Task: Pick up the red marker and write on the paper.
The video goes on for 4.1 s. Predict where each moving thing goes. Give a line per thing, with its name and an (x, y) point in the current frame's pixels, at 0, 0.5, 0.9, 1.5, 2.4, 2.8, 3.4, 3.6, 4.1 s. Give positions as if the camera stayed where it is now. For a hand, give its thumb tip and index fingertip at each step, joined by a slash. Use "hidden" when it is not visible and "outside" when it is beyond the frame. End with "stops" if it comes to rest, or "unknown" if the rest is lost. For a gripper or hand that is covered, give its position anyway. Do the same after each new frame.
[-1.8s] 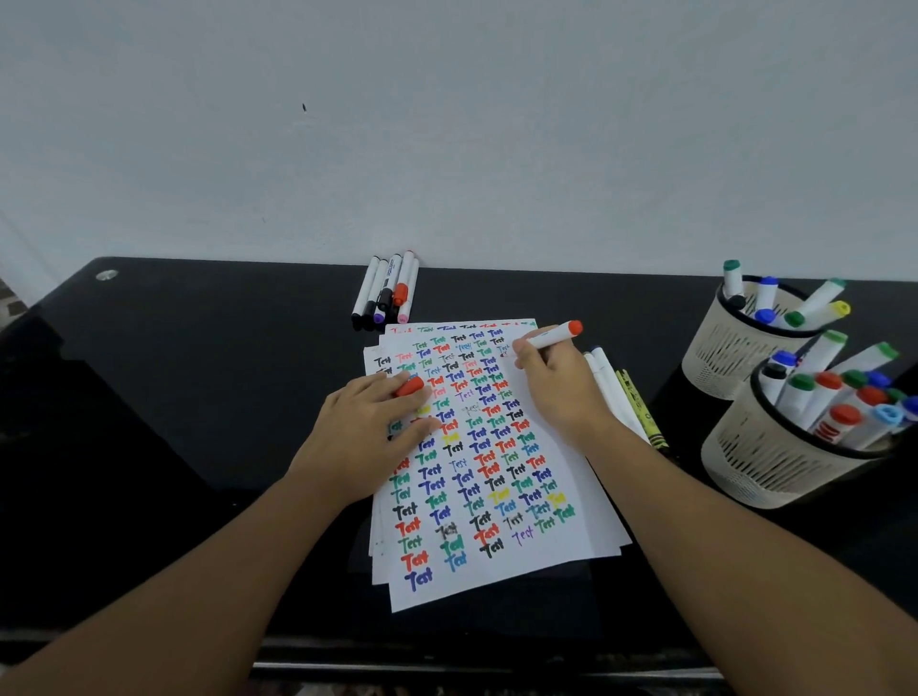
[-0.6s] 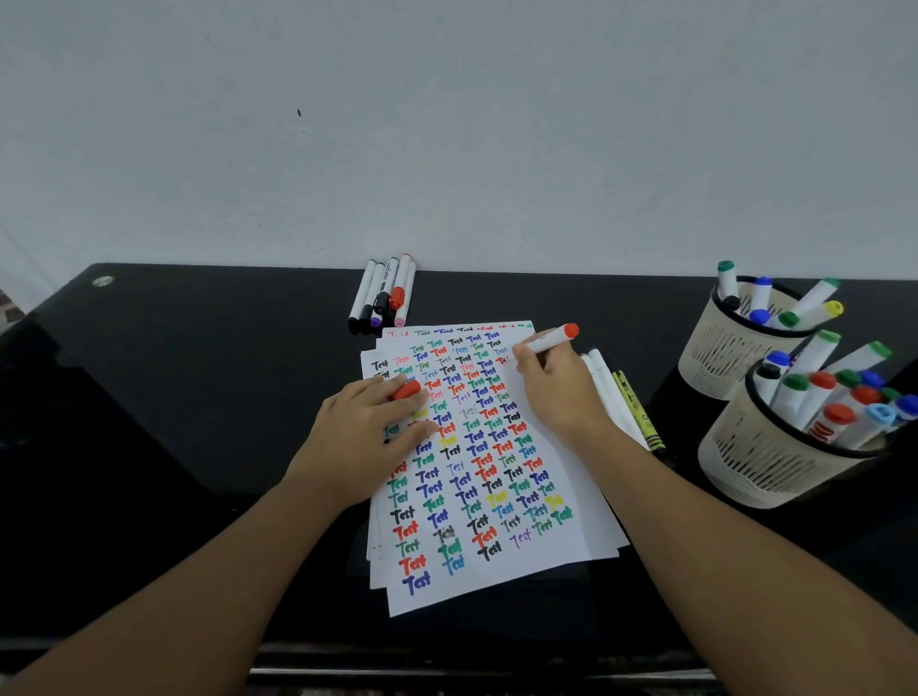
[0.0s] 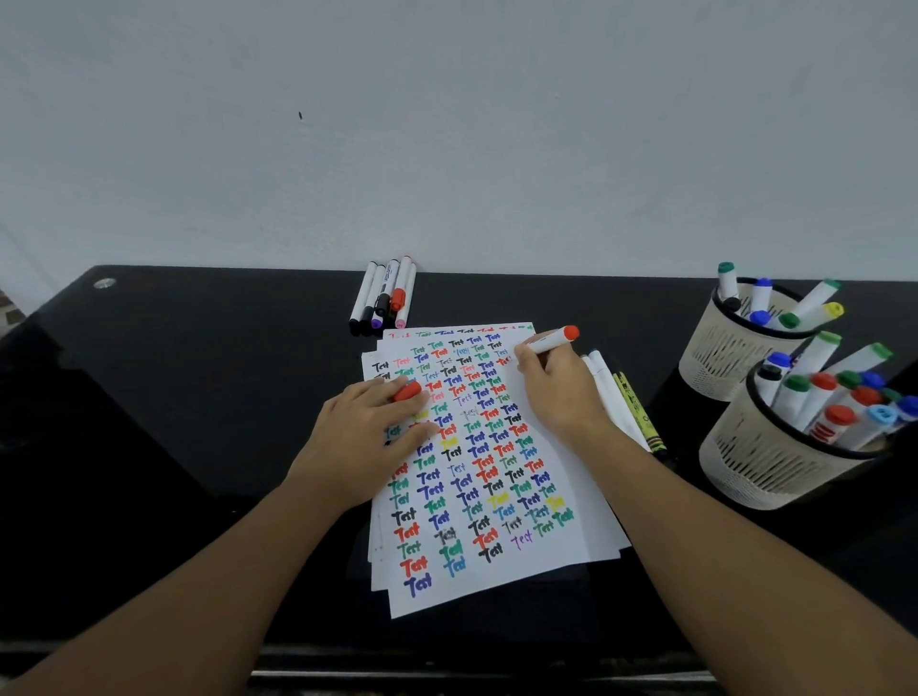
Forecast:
red marker: (548, 342) (548, 341) (550, 341) (504, 360) (462, 389) (447, 398) (467, 380) (472, 381) (517, 343)
red marker cap: (407, 390) (407, 391) (407, 391) (407, 401) (406, 395) (411, 400) (449, 370) (457, 371) (481, 361)
left hand: (429, 424)/(425, 386) (430, 424)/(425, 387) (429, 423)/(425, 386) (405, 406)/(407, 386) (397, 399)/(398, 372) (405, 409)/(409, 383) (427, 416)/(397, 369) (429, 419)/(402, 376) (445, 441)/(421, 383)
right hand: (524, 342)/(525, 359) (527, 342)/(526, 363) (524, 342)/(528, 359) (514, 379)/(488, 330) (465, 394)/(453, 378) (441, 402)/(432, 378) (468, 383)/(434, 345) (473, 387)/(443, 345) (515, 373)/(508, 336)

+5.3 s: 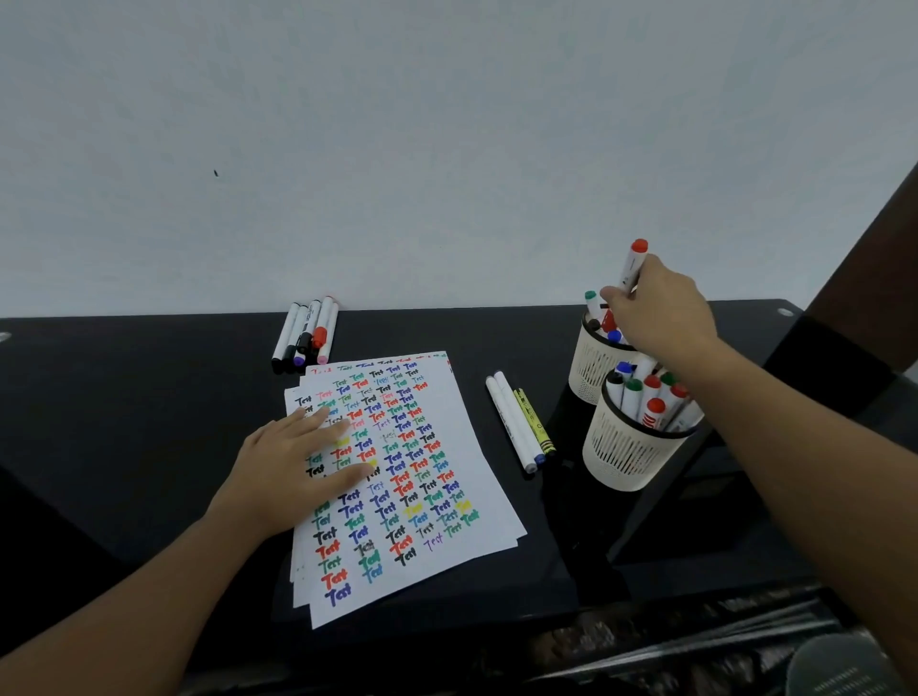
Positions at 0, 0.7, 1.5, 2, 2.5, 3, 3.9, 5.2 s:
red marker: (631, 271) (610, 308) (606, 317) stops
red marker: (323, 321) (323, 321) (323, 321) (323, 321) (310, 329) (346, 378) (350, 431) (451, 348)
red marker cap: (318, 337) (318, 337) (318, 337) (318, 337) (324, 355) (332, 377) (338, 433) (336, 421)
left hand: (364, 465)/(346, 417) (364, 465)/(345, 416) (354, 451)/(321, 414) (351, 446)/(324, 407) (350, 443)/(325, 406) (345, 437)/(318, 400) (333, 442)/(331, 428) (356, 456)/(355, 420)
right hand: (607, 284)/(634, 281) (593, 305)/(611, 305) (363, 360)/(345, 336) (338, 345)/(309, 334) (343, 338)/(315, 318) (329, 385)/(317, 351) (342, 431)/(346, 431) (427, 357)/(420, 369)

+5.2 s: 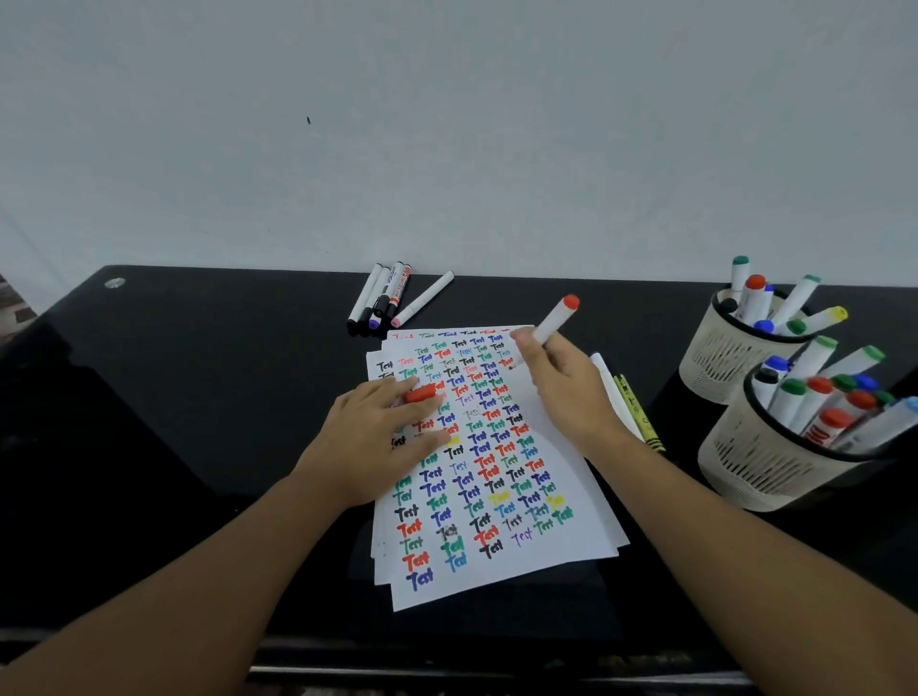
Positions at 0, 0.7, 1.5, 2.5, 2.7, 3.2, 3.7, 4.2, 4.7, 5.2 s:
red marker: (552, 323) (552, 353) (550, 352) (557, 350) (554, 350) (555, 351) (555, 350) (515, 371) (476, 380) (461, 384)
left hand: (440, 432)/(438, 393) (450, 443)/(438, 392) (449, 442)/(437, 392) (449, 443)/(437, 391) (450, 443)/(438, 390) (449, 444)/(437, 392) (447, 438)/(437, 393) (399, 416)/(417, 396) (403, 405)/(406, 373) (403, 398)/(401, 375)
right hand: (524, 331)/(513, 344) (522, 351)/(524, 366) (521, 353)/(520, 366) (529, 352)/(532, 370) (527, 352)/(528, 368) (529, 351)/(529, 371) (528, 352)/(532, 372) (516, 384)/(504, 334) (476, 390)/(469, 363) (466, 383)/(451, 367)

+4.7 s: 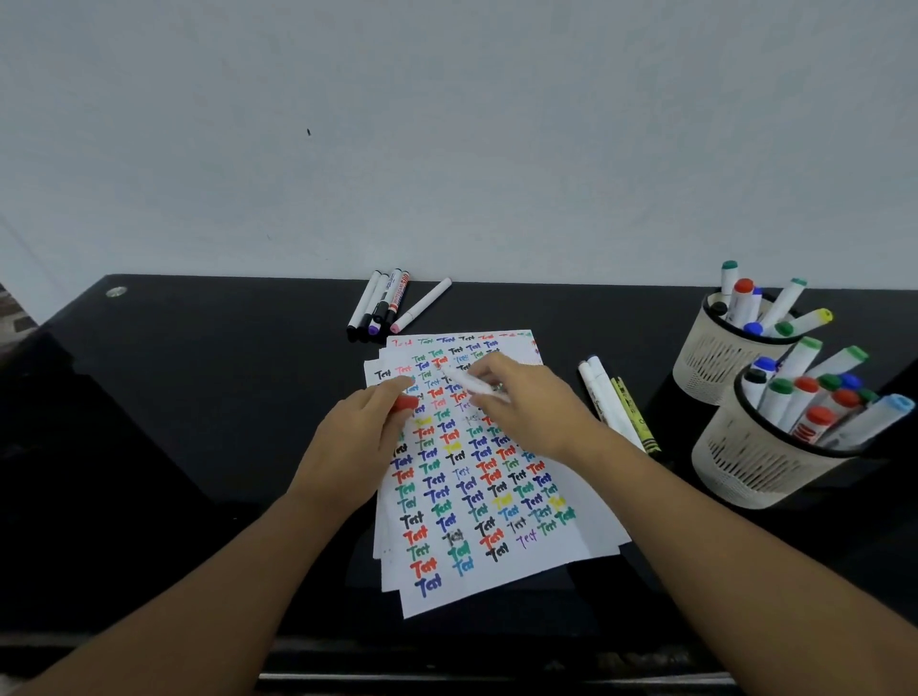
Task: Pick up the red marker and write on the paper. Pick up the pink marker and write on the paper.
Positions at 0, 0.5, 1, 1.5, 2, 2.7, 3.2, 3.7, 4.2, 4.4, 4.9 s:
red marker: (475, 383) (460, 388) (451, 397) (457, 368) (492, 389) (546, 362) (729, 240) (762, 272) (749, 288) (748, 295) (746, 313)
red marker cap: (406, 402) (405, 395) (415, 402) (440, 358) (477, 377) (538, 395) (692, 281) hidden hidden hidden hidden
left hand: (403, 409)/(406, 377) (403, 402)/(401, 380) (415, 409)/(413, 384) (436, 422)/(403, 360) (441, 432)/(418, 390) (458, 471)/(437, 401) (458, 472)/(439, 404) (460, 472)/(438, 404) (461, 472)/(438, 401) (461, 473)/(438, 401) (440, 442)/(400, 392)
right hand: (475, 394)/(468, 367) (465, 387)/(449, 371) (458, 394)/(439, 381) (467, 383)/(438, 323) (491, 400)/(467, 354) (531, 361)/(523, 364) (707, 239)/(728, 242) (746, 272)/(763, 289) (750, 279)/(735, 256) (746, 298)/(733, 286) (596, 300)/(588, 289)

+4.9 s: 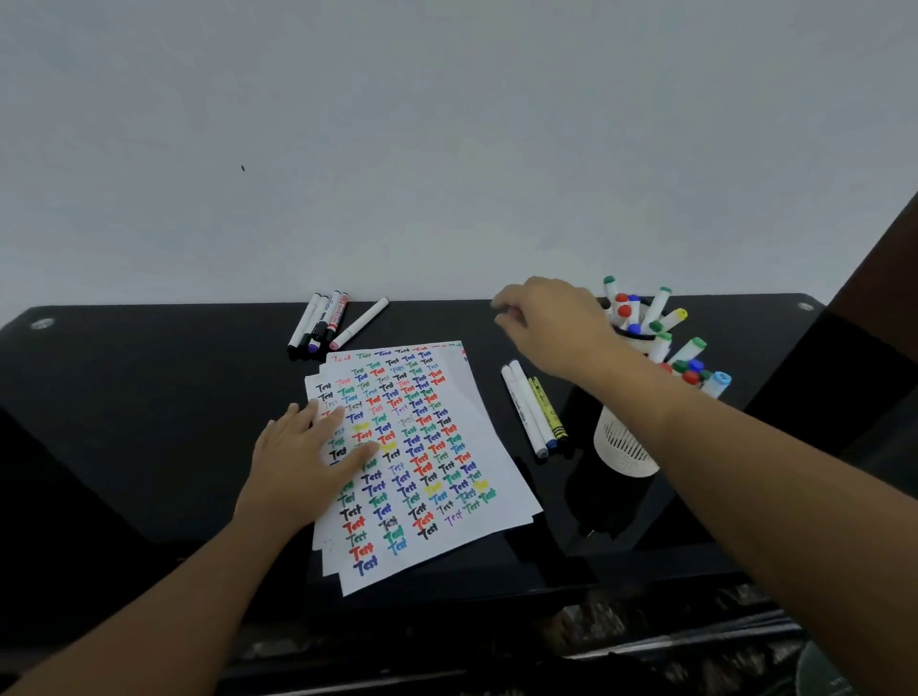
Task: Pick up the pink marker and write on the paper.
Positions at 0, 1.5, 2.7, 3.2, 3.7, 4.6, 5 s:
pink marker: (359, 323) (344, 326) (425, 373) (477, 354) (485, 364) stops
left hand: (374, 442)/(339, 402) (372, 435)/(342, 397) (351, 431)/(349, 415) (368, 439)/(382, 409) (372, 443)/(380, 416) stops
right hand: (501, 310)/(497, 301) (363, 329)/(353, 314) (426, 382)/(406, 373) (452, 358)/(447, 364) (448, 367)/(450, 379) (454, 371)/(450, 386) (455, 372)/(455, 385)

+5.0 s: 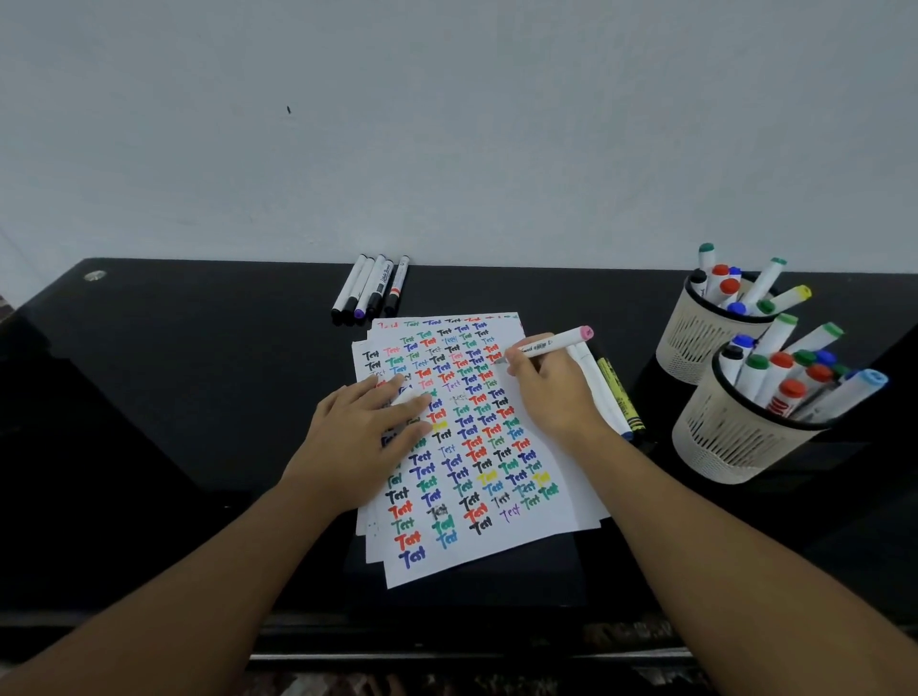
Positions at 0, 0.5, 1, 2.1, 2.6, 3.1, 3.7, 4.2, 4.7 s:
pink marker: (551, 343) (555, 342) (556, 341) (554, 344) (540, 358) (495, 343) (455, 393) (434, 400) (461, 375)
left hand: (420, 423)/(427, 392) (421, 422)/(428, 393) (420, 422)/(428, 392) (421, 422)/(427, 391) (406, 412)/(408, 368) (396, 405)/(394, 385) (397, 406)/(400, 386) (405, 413)/(403, 375) (425, 424)/(396, 389)
right hand: (513, 347)/(511, 362) (518, 346)/(518, 362) (521, 345)/(520, 364) (520, 345)/(520, 362) (519, 343)/(509, 341) (485, 345)/(475, 311) (457, 392)/(442, 376) (439, 406)/(425, 378) (470, 385)/(431, 335)

